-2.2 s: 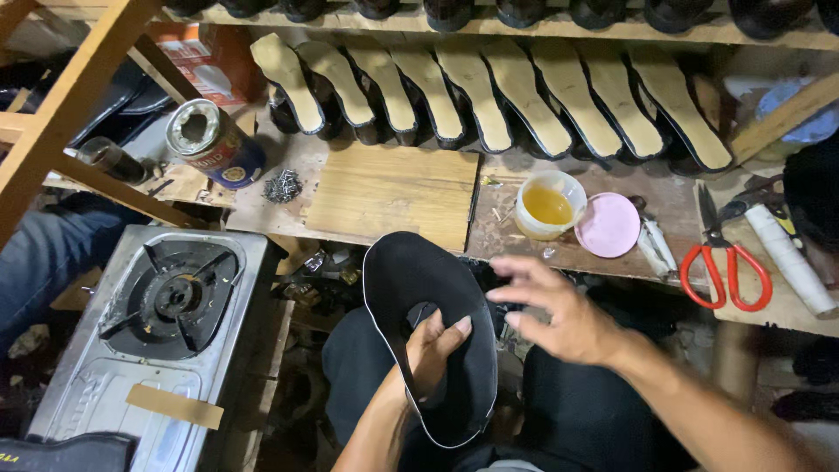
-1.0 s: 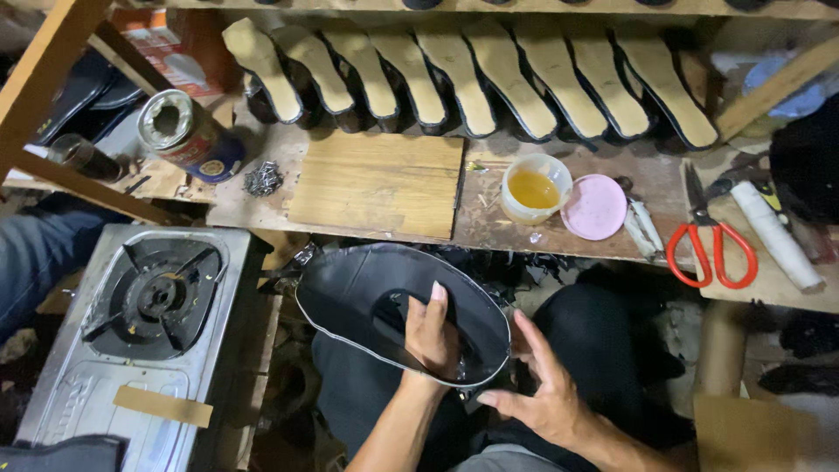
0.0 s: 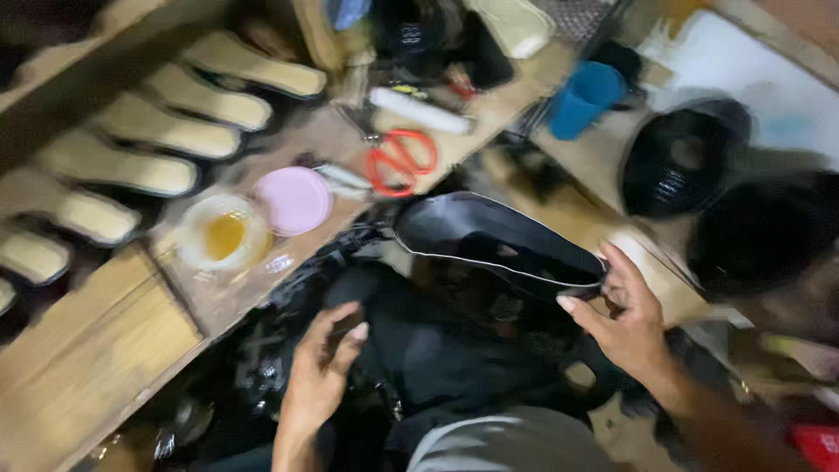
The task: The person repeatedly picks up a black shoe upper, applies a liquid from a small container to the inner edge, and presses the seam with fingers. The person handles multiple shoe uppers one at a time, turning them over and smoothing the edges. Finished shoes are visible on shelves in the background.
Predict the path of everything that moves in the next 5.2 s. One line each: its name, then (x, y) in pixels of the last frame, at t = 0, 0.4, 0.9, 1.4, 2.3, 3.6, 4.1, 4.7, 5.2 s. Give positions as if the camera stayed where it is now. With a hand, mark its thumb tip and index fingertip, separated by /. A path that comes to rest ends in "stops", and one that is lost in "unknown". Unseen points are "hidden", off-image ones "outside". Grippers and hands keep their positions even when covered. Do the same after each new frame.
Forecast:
black shoe upper: (498, 245) (609, 374) (599, 385) (625, 375) hidden hidden hidden hidden hidden
stack of black shoe uppers: (417, 29) (417, 29) (417, 29) (417, 29) (417, 29) (282, 244) (46, 344) (66, 336) (66, 336)
left hand: (364, 333)/(361, 308) (424, 324)/(420, 307) (415, 337)/(412, 324) (235, 310)/(226, 294) (210, 287)/(191, 274) (260, 290)/(235, 274) (222, 365)/(203, 353) (212, 335)/(198, 328) (302, 367)/(297, 381)
right hand: (568, 305)/(603, 244) (627, 355)/(657, 316) (593, 345)/(610, 323) (600, 271)/(607, 237) (503, 188)/(505, 130) (412, 287)/(361, 241) (152, 332)/(58, 325) (379, 290)/(360, 260) (337, 325)/(318, 297)

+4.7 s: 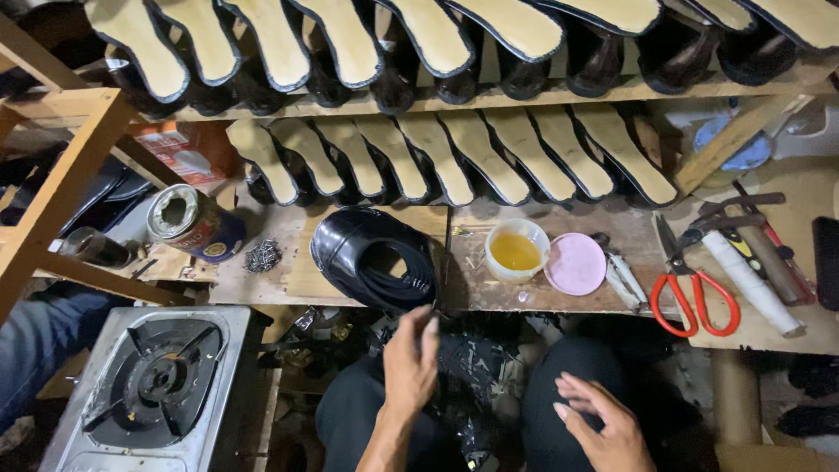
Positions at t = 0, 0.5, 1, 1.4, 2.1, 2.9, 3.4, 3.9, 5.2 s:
black shoe upper: hidden (416, 430) (471, 440) (462, 426) (460, 419) (471, 428) (466, 419) (463, 415) (445, 398)
left hand: (430, 326)/(425, 313) (447, 400)/(437, 406) (472, 406)/(474, 393) (458, 398)/(462, 388) (466, 374)/(475, 372) (460, 358)/(465, 352) (463, 350)/(473, 353) (458, 340)/(466, 338) (466, 381)/(483, 377)
right hand: (555, 407)/(560, 368) (506, 403)/(506, 365) (508, 364)/(506, 334) (494, 295)/(506, 251) (514, 387)/(488, 373) (519, 394)/(498, 394) (510, 375)/(493, 351) (521, 364)/(495, 355) (518, 373)/(494, 355)

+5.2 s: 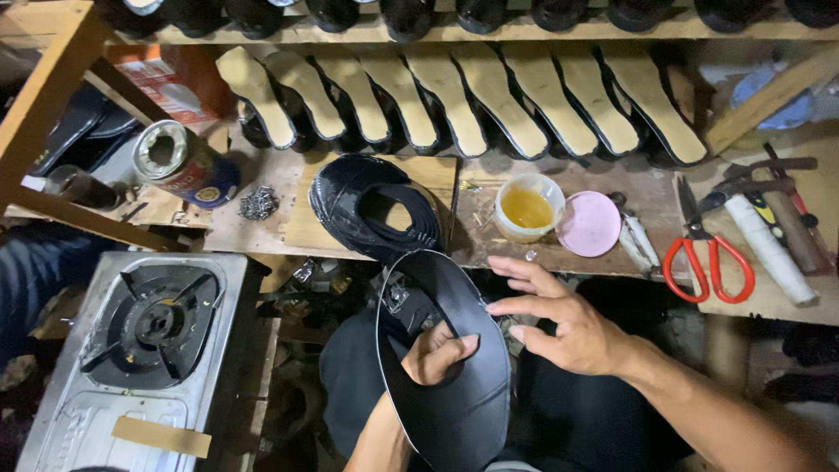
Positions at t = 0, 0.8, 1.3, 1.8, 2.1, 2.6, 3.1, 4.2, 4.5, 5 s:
black shoe upper: (443, 357) (427, 348) (404, 369) (406, 370) (399, 368) (400, 381) (426, 402) (446, 370) (450, 365) (440, 344)
left hand: (465, 340)/(482, 338) (451, 314)/(468, 309) (457, 351)/(473, 359) (454, 358)/(474, 353) (448, 339)/(465, 347) (449, 337)/(467, 348) (478, 394)/(488, 394) (468, 357)/(485, 383) (467, 331)/(482, 344) (472, 337)/(483, 333)
right hand: (520, 335)/(496, 316) (524, 353)/(500, 348) (522, 259)/(524, 231) (509, 332)/(478, 325) (516, 348)/(492, 338) (513, 367)/(497, 367) (506, 348)/(488, 351) (515, 344)/(488, 326) (507, 365)/(494, 334) (512, 358)/(494, 345)

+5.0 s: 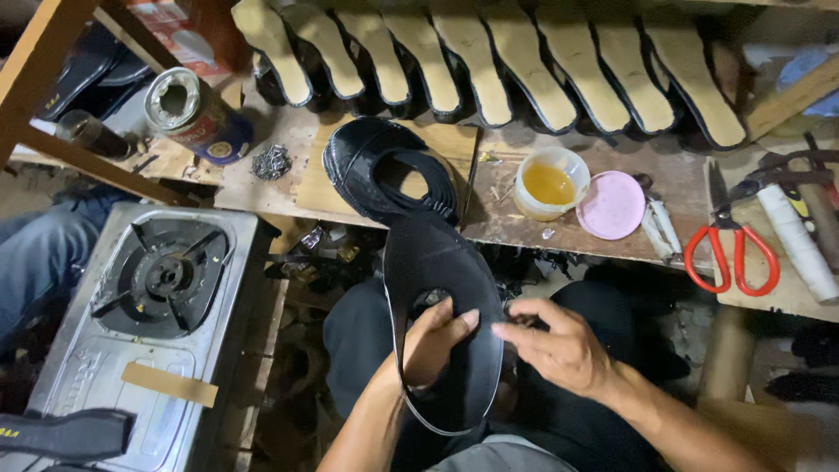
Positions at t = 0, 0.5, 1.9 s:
black shoe upper: (443, 321) (463, 322) (573, 391)
left hand: (476, 317)/(488, 313) (475, 307)/(476, 319) (504, 360)/(512, 341)
right hand: (516, 341)/(499, 326) (511, 404)/(498, 397) outside/(653, 418)

